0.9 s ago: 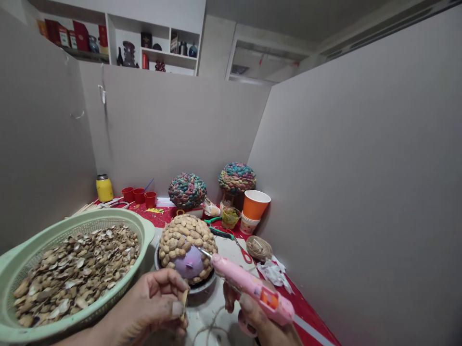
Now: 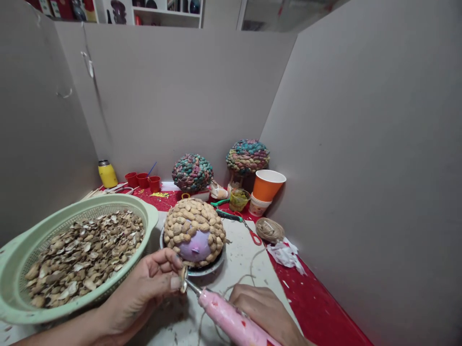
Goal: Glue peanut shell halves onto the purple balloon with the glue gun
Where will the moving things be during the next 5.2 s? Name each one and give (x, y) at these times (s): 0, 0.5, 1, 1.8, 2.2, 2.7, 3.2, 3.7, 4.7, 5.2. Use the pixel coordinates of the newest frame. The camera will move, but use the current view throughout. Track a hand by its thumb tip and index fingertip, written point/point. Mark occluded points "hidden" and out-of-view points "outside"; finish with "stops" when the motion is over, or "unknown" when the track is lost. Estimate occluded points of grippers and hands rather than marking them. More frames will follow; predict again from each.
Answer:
left hand: (186, 281)/(182, 272) (186, 282)/(181, 270) (187, 282)/(183, 268) (187, 287)/(184, 270) (186, 283)/(184, 266) (185, 279)/(184, 262) (184, 278)/(182, 262) (183, 274)/(180, 258) (182, 274)/(180, 259) (186, 281)/(181, 264)
right hand: (240, 328)/(240, 339) (234, 345)/(239, 336) (222, 335)/(234, 333) (226, 329)/(243, 333) (227, 331)/(244, 334) (228, 329)/(245, 333) (223, 334)/(242, 337) (212, 336)/(240, 339) outside outside/(231, 335)

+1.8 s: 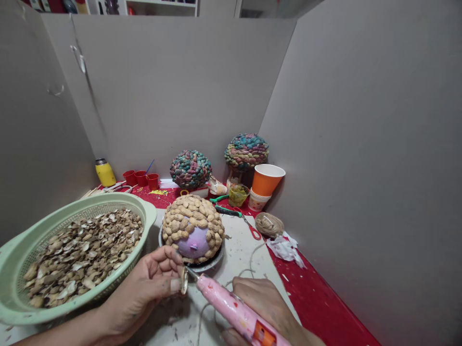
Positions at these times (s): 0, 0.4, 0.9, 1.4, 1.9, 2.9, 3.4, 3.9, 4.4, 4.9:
pink glue gun: (237, 312) (238, 313) (238, 314) (235, 317) (235, 318) (233, 325) (236, 317) (236, 319) (235, 320) (233, 323)
peanut shell half: (183, 281) (183, 279) (182, 276) (181, 274) (180, 270) (180, 271) (183, 276) (183, 277) (182, 274) (181, 270)
left hand: (184, 284)/(181, 267) (183, 281)/(182, 263) (182, 277)/(181, 260) (181, 276)/(180, 259) (180, 272)/(177, 256) (180, 272)/(177, 256) (183, 279)/(178, 261) (184, 280)/(179, 262) (183, 278)/(178, 261) (181, 273)/(176, 258)
right hand: (224, 325)/(241, 328) (225, 328)/(242, 329) (225, 325)/(243, 328) (220, 331)/(241, 332) (210, 332)/(239, 333) (208, 345)/(243, 341) (228, 344)/(230, 330) (225, 336)/(238, 335) (219, 336)/(241, 335) (218, 336)/(241, 335)

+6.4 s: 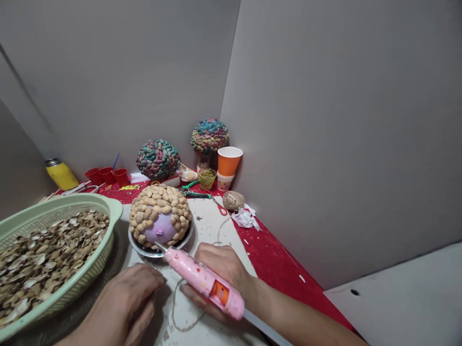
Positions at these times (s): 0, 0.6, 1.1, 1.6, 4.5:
pink glue gun: (202, 281) (206, 275) (217, 270) (221, 284) (229, 234)
peanut shell half: (167, 304) (175, 307) (174, 292) (185, 282) hidden
right hand: (183, 287)/(201, 287) (192, 281)/(201, 282) (190, 276)/(207, 286) (186, 295)/(189, 276) (217, 225)/(218, 228)

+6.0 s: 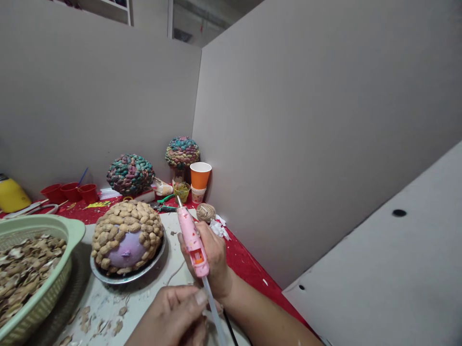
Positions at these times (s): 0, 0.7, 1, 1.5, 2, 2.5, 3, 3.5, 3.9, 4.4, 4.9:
pink glue gun: (192, 241) (195, 237) (197, 232) (198, 232) (195, 229) (214, 220) (196, 251) (196, 253) (210, 234) (195, 247) (183, 258)
peanut shell half: hidden hidden hidden hidden hidden hidden hidden (165, 279) (175, 260) (163, 280) (147, 300)
left hand: (212, 285)/(218, 332) (206, 289)/(205, 320) (208, 282)/(210, 312) (217, 277)/(213, 303) (215, 268)/(215, 294) (172, 257)/(174, 277) (151, 250)/(146, 280) (150, 248)/(145, 279) (145, 273)/(136, 266) (152, 286)/(158, 277) (146, 283)/(144, 287)
right hand: (184, 237)/(189, 244) (187, 233)/(191, 241) (187, 230)/(192, 237) (192, 227)/(195, 234) (186, 230)/(192, 236) (196, 221)/(199, 243) (165, 277)/(166, 267) (164, 270)/(166, 275) (180, 249)/(179, 250) (170, 267)/(168, 268) (154, 282)/(159, 293)

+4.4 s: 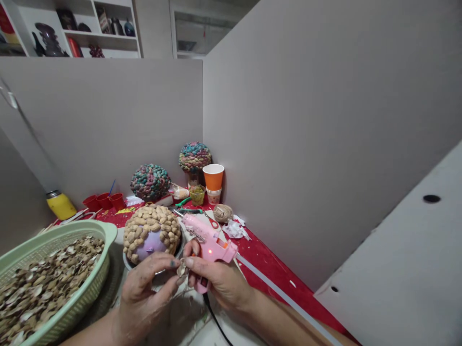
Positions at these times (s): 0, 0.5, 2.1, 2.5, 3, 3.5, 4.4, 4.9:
pink glue gun: (208, 242) (198, 252) (195, 270) (217, 271) (210, 281) (209, 284) (193, 288) (191, 289)
peanut shell half: (182, 270) (170, 285) (163, 305) (175, 296) (169, 308) (167, 302) (142, 278) (143, 278)
left hand: (174, 276)/(176, 265) (167, 271)/(166, 275) (166, 296)/(164, 294) (163, 286)/(159, 292) (172, 294)/(173, 294) (170, 293)/(170, 287) (142, 273)/(142, 267) (141, 273)/(142, 265)
right hand: (185, 257)/(186, 261) (173, 270)/(180, 282) (166, 286)/(177, 289) (178, 275)/(187, 281) (173, 296)/(183, 285) (172, 299)/(177, 280) (174, 309)/(194, 306) (172, 310)/(194, 302)

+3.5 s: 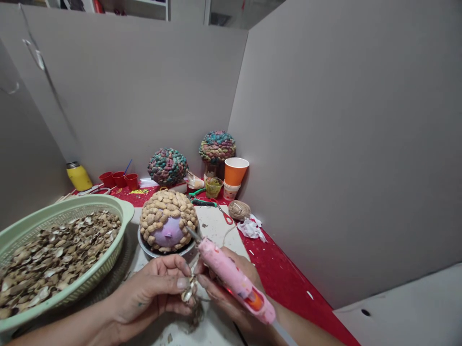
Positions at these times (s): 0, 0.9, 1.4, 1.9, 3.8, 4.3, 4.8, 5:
pink glue gun: (234, 281) (219, 282) (216, 283) stops
peanut shell half: (188, 290) (163, 261) (164, 261) (164, 262) (163, 253) (162, 250) stops
left hand: (193, 283)/(190, 275) (163, 257)/(162, 250) (162, 256)/(162, 248) (163, 258)/(162, 245) (159, 252)/(154, 234) (158, 250)/(152, 232) (156, 247)/(150, 229) (156, 246)/(149, 229)
right hand: (193, 288)/(198, 270) (202, 302)/(216, 299) (199, 302)/(216, 296) (197, 303)/(218, 293) (193, 299)/(204, 296) unknown

